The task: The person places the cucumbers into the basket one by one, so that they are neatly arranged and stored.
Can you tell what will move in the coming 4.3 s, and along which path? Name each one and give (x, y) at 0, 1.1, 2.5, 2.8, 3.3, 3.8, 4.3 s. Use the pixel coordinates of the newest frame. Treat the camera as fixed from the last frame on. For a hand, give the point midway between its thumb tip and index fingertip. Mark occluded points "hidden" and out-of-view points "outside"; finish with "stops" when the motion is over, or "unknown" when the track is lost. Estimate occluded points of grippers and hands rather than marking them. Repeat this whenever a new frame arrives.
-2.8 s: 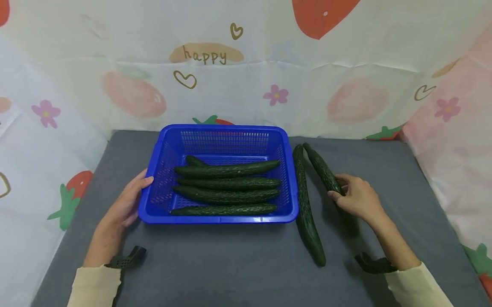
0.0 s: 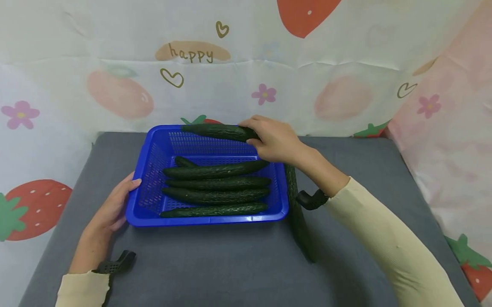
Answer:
dark green cucumber: (223, 131) (210, 156) stops
right hand: (240, 136) (227, 135) (280, 155) (283, 162) (284, 173) (285, 178) (285, 181)

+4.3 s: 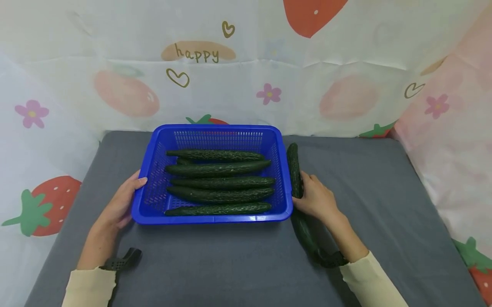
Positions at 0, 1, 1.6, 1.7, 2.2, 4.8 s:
long dark green cucumber: (298, 205) (309, 205) (312, 205) (312, 205) (314, 204) (307, 161)
right hand: (289, 181) (301, 181) (302, 186) (303, 186) (304, 188) (299, 158)

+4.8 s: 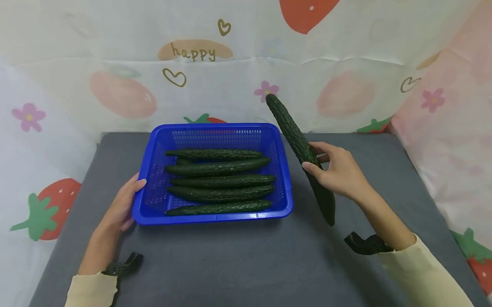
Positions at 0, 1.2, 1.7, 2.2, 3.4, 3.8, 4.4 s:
long dark green cucumber: (307, 158) (232, 143) (225, 151) (220, 153) (225, 172) stops
right hand: (299, 155) (228, 143) (220, 149) (214, 150) (248, 150) (264, 155) (288, 159)

